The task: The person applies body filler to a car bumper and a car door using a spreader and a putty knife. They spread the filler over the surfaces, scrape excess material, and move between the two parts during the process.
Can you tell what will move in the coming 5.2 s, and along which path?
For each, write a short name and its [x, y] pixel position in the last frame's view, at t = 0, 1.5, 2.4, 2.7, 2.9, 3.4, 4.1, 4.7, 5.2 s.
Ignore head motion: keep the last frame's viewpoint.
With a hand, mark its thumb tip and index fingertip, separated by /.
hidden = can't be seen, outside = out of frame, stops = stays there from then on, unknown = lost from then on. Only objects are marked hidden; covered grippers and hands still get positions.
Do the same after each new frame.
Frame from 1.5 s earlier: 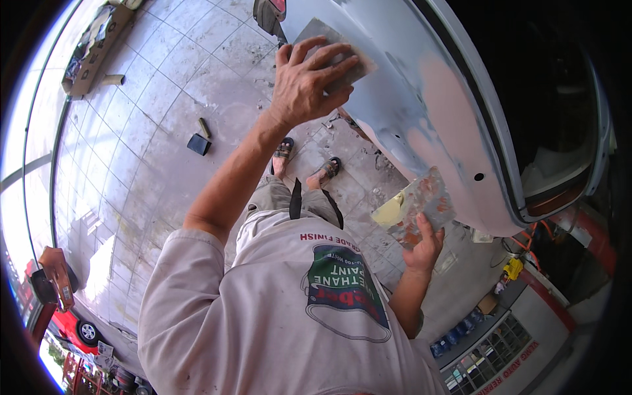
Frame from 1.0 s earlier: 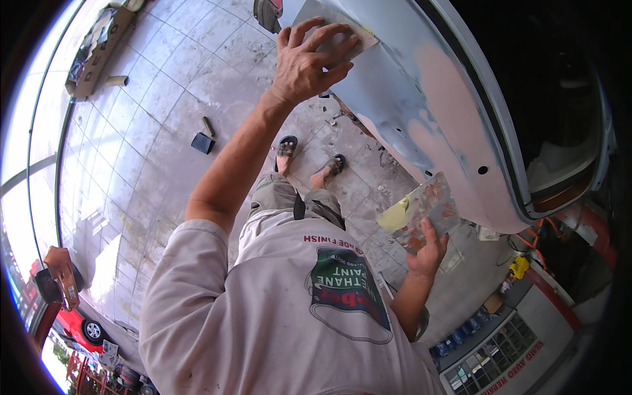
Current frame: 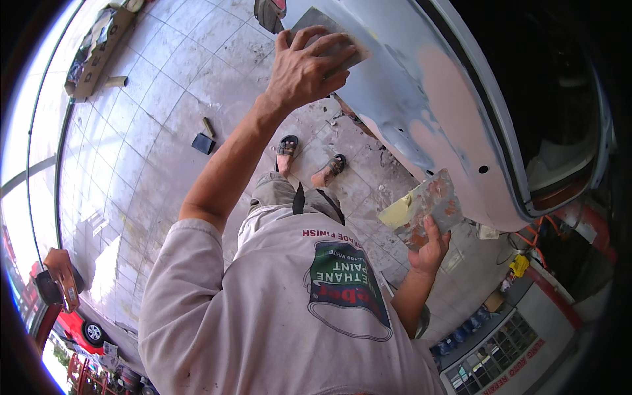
plain metal filler spreader: [327, 43] [341, 35] [319, 61] [352, 52] [363, 34] [359, 22] [400, 196] [350, 141] [339, 138]
stained metal putty plate with yellow filler: [422, 209] [424, 209] [429, 204] [445, 196] [449, 207] [459, 206] [433, 171] [423, 170] [410, 178]
left hand: [343, 70]/[353, 51] [354, 61]/[366, 43] [338, 88]/[347, 67] [372, 88]/[382, 63] [380, 67]/[389, 47] [384, 46]/[393, 35] [391, 215]/[410, 180] [343, 161]/[363, 146] [341, 152]/[346, 132]
right hand: [419, 226]/[429, 211] [424, 222]/[433, 205] [429, 218]/[440, 198] [448, 210]/[452, 190] [447, 220]/[459, 204] [457, 219]/[465, 206] [433, 187]/[434, 164] [418, 181]/[430, 162] [412, 193]/[408, 177]

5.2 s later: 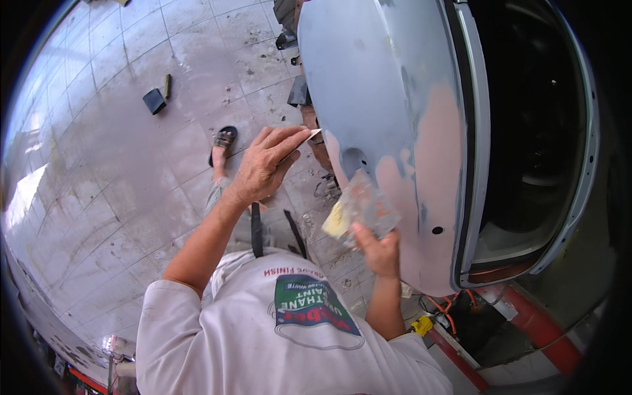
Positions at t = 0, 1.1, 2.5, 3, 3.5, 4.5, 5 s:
plain metal filler spreader: [301, 140] [342, 67] [276, 123] [223, 92] [274, 20] [314, 50] outside
stained metal putty plate with yellow filler: [360, 211] [335, 226] [302, 192] [278, 157] [307, 144] [345, 93] [338, 120]
left hand: [296, 157]/[312, 137] [344, 111]/[370, 101] [266, 126]/[278, 119] [216, 97]/[229, 96] [268, 29]/[290, 18] [302, 40]/[368, 19] outside
right hand: [358, 228]/[358, 210] [331, 234]/[329, 225] [299, 204]/[297, 194] [275, 168]/[276, 159] [301, 156]/[301, 138] [337, 106]/[344, 90] [325, 126]/[341, 110]

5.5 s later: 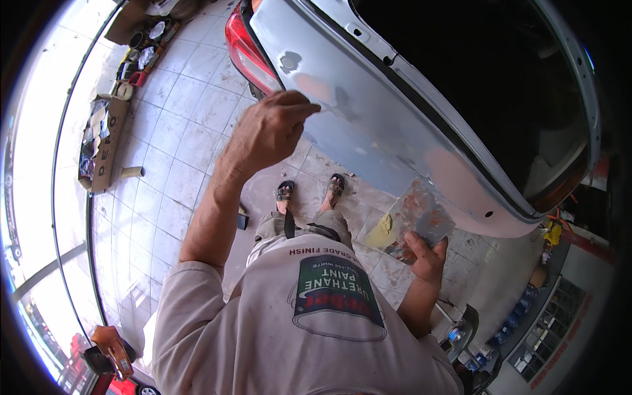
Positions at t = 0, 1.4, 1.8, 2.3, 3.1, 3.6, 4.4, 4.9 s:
plain metal filler spreader: [304, 107] [317, 65] [320, 77] [319, 87] [316, 181] [256, 154] [250, 34] [257, 30]
stained metal putty plate with yellow filler: [410, 222] [411, 198] [415, 188] [416, 191] [375, 175] [354, 153] [371, 185] [376, 165]
left hand: [302, 119]/[322, 106] [321, 78]/[336, 66] [321, 85]/[332, 73] [313, 91]/[331, 84] [321, 201]/[340, 182] [249, 174]/[264, 155] [240, 43]/[258, 30] [238, 32]/[260, 19]
right hand: [409, 234]/[412, 213] [412, 214]/[412, 182] [418, 205]/[415, 178] [416, 207]/[416, 176] [392, 189]/[382, 162] [360, 158]/[360, 143] [377, 190]/[373, 176] [382, 174]/[376, 162]

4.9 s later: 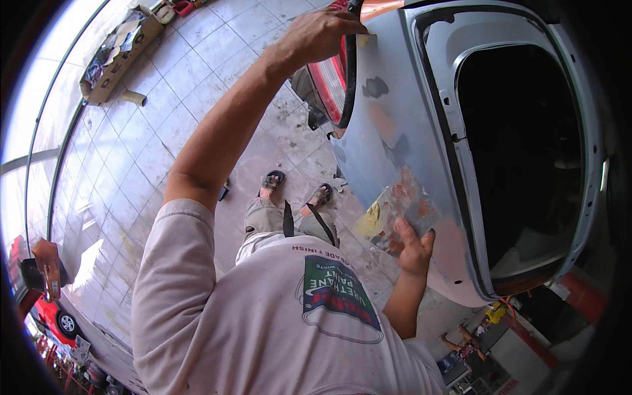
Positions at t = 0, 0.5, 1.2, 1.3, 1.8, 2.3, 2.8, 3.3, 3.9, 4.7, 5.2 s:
plain metal filler spreader: [354, 36] [352, 24] [278, 197] [293, 207] [319, 334] outside outside outside outside outside outside
stained metal putty plate with yellow filler: [398, 212] [396, 217] [352, 252] [351, 259] [346, 371] outside outside outside outside outside outside
left hand: [335, 26]/[362, 27] [333, 20]/[365, 24] [272, 196]/[286, 191] [284, 209]/[303, 205] [313, 337]/[316, 343] [327, 393]/outside outside outside outside outside outside
right hand: [400, 223]/[398, 209] [397, 228]/[402, 209] [349, 254]/[353, 244] [349, 260]/[352, 251] [343, 378]/[352, 370] outside outside outside outside outside outside

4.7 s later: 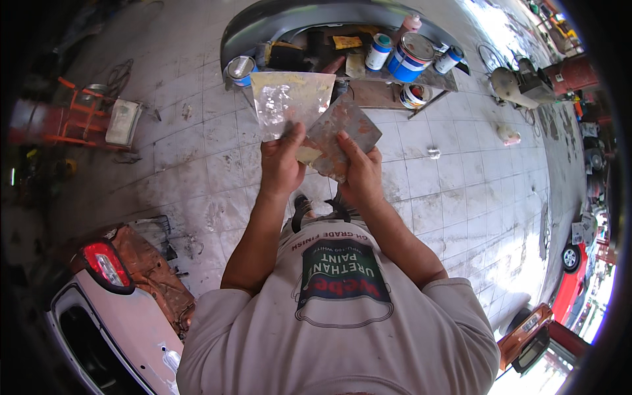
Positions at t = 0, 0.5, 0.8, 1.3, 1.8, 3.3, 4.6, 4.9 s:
plain metal filler spreader: [291, 103] [285, 141] [321, 134] [331, 205] [427, 254] [421, 196] [351, 287] [296, 322]
stained metal putty plate with yellow filler: [339, 138] [294, 113] [323, 111] [374, 155] [430, 203] [428, 172] [312, 252] [292, 276]
left hand: [295, 128]/[300, 110] [292, 137]/[295, 133] [318, 131]/[331, 151] [339, 227]/[331, 204] [445, 254]/[429, 245] [437, 189]/[431, 193] [336, 303]/[329, 276] [299, 321]/[291, 318]
right hand: [342, 134]/[337, 125] [295, 114]/[289, 111] [334, 124]/[318, 103] [384, 167]/[365, 145] [431, 206]/[431, 208] [446, 153]/[390, 178] [307, 260]/[285, 240] [283, 281]/[273, 272]

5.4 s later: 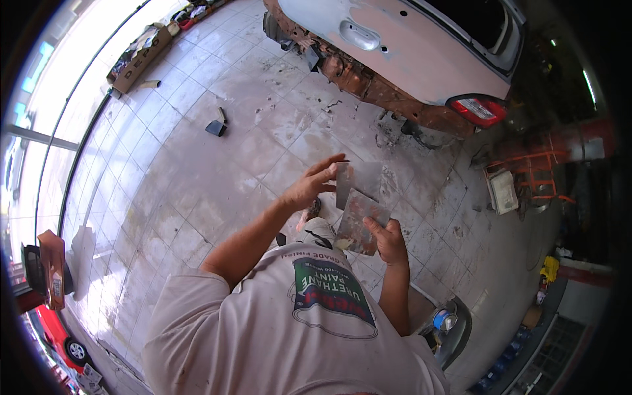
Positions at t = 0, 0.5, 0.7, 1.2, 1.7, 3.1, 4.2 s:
plain metal filler spreader: [359, 183] [412, 175] hidden hidden hidden outside outside
stained metal putty plate with yellow filler: [361, 223] [418, 200] hidden hidden hidden outside outside
left hand: [336, 167]/[343, 160] [279, 194]/[280, 207] [287, 135]/[284, 139] [339, 29]/[324, 43] [258, 146]/[253, 146] [320, 28]/[308, 27] [307, 21]/[294, 26]
right hand: [367, 220]/[361, 219] [414, 194]/[414, 197] [427, 201]/[428, 206] [452, 133]/[453, 137] [507, 25]/[512, 23] outside outside

